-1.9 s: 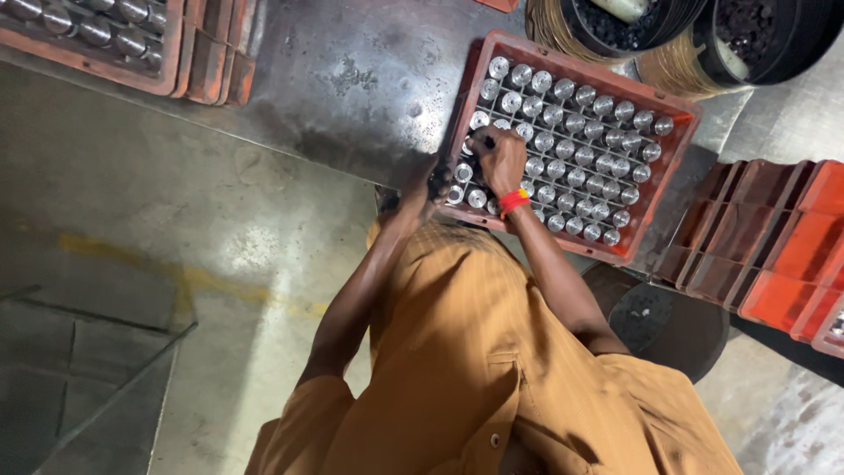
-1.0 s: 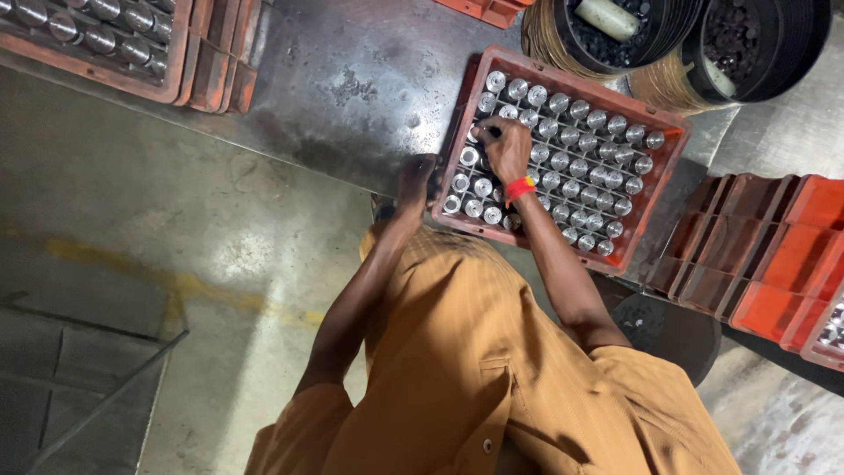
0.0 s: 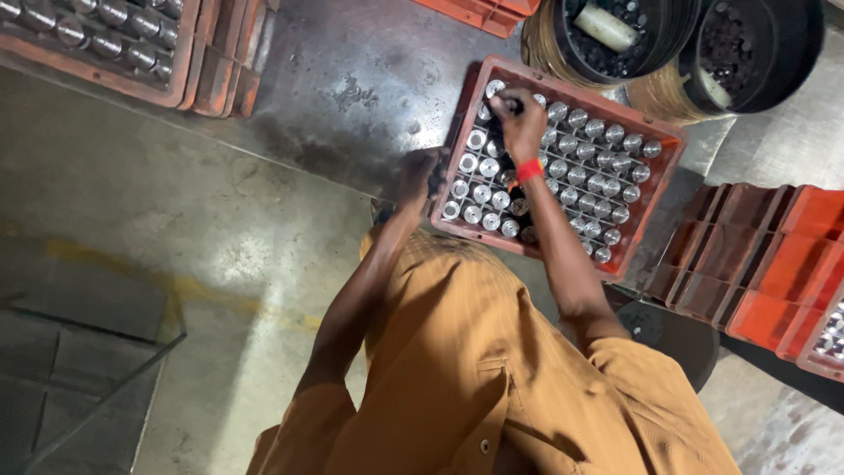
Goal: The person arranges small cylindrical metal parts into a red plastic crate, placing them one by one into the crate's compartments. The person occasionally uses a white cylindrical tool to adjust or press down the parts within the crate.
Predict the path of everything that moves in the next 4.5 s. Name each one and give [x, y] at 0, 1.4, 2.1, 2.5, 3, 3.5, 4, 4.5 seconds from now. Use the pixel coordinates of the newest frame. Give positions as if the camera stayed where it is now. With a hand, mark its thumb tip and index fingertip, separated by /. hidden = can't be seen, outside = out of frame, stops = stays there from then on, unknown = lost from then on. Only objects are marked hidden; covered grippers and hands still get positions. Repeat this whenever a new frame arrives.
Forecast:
handful of small dark metal parts: [437, 175] [466, 191] [443, 207] [463, 197] [447, 202] [467, 197] [454, 198] [450, 192]
left hand: [438, 151]/[448, 147] [461, 180]/[465, 183] [441, 182]/[448, 196] [470, 195]/[471, 192] [440, 178]/[455, 190] [467, 173]/[456, 157] [455, 171]/[460, 184] [453, 168]/[457, 175]
right hand: [485, 100]/[492, 94] [478, 198]/[490, 193] [472, 220]/[470, 216] [472, 206]/[470, 193] [482, 193]/[484, 190] [478, 196]/[479, 186] [489, 161]/[495, 158] [495, 158]/[500, 153]

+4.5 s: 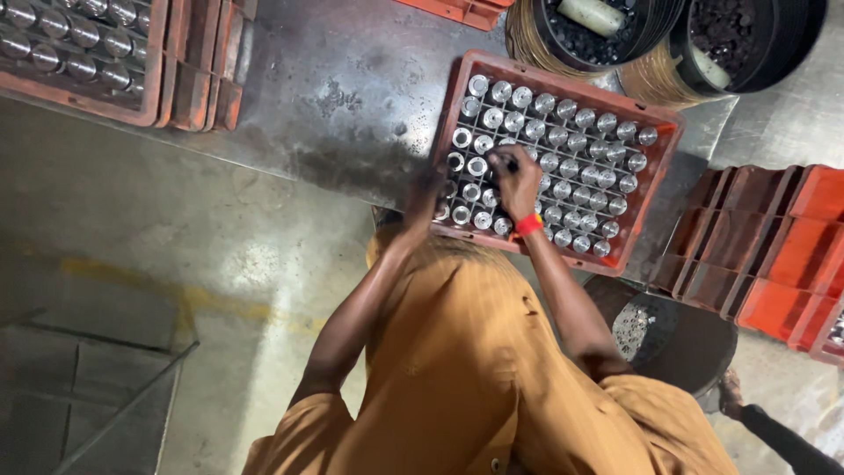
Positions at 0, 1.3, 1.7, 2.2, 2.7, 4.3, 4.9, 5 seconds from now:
handful of small dark metal parts: [442, 191] [448, 170] [441, 181] [457, 179] [446, 201] hidden hidden hidden
left hand: [443, 167]/[448, 174] [454, 157]/[460, 152] [437, 155]/[441, 155] [470, 172]/[459, 151] [453, 188]/[454, 187] [450, 135]/[421, 130] [438, 142]/[410, 139] [438, 143]/[410, 141]
right hand: [485, 154]/[490, 149] [470, 134]/[467, 131] [495, 83]/[501, 79] [469, 170]/[472, 175] [486, 224]/[486, 220] unknown

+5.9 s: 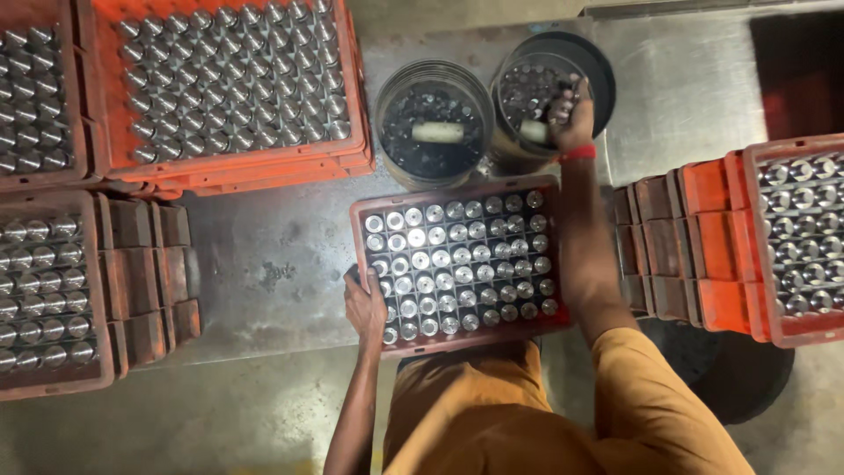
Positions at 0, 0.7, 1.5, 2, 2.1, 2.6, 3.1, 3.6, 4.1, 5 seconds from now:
handful of small dark metal parts: [564, 106] [479, 266] [426, 319] [409, 317] [410, 316] [429, 306] [428, 305] [414, 306] [411, 302] [406, 293]
left hand: [372, 270]/[355, 273] [395, 278]/[391, 270] [409, 297]/[424, 297] [392, 305]/[406, 303] [398, 298]/[411, 299] [419, 291]/[429, 291] [414, 283]/[426, 287] [401, 291]/[411, 286] [400, 280]/[409, 282] [402, 269]/[404, 266]
right hand: [588, 60]/[572, 62] [479, 234]/[472, 246] [449, 275]/[445, 266] [429, 271]/[428, 265] [429, 272]/[430, 264] [430, 302]/[425, 291] [436, 272]/[433, 261] [419, 246]/[421, 243] [423, 254]/[424, 245] [417, 249]/[413, 241]

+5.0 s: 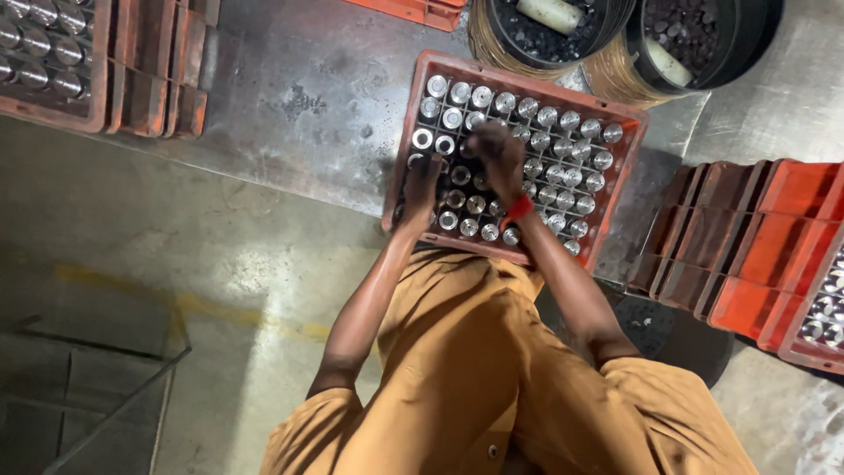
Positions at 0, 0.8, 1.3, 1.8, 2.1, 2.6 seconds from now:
handful of small dark metal parts: [433, 181] [457, 198] [436, 203] [455, 216] [433, 209] [450, 208]
left hand: [439, 154]/[441, 153] [457, 182]/[462, 176] [439, 178]/[446, 184] [465, 201]/[467, 208] [436, 189]/[441, 197] [454, 191]/[456, 191]
right hand: [469, 135]/[467, 126] [468, 198]/[468, 184] [468, 230]/[469, 220] [484, 217]/[488, 205] [478, 202]/[481, 197] [482, 202]/[482, 192]

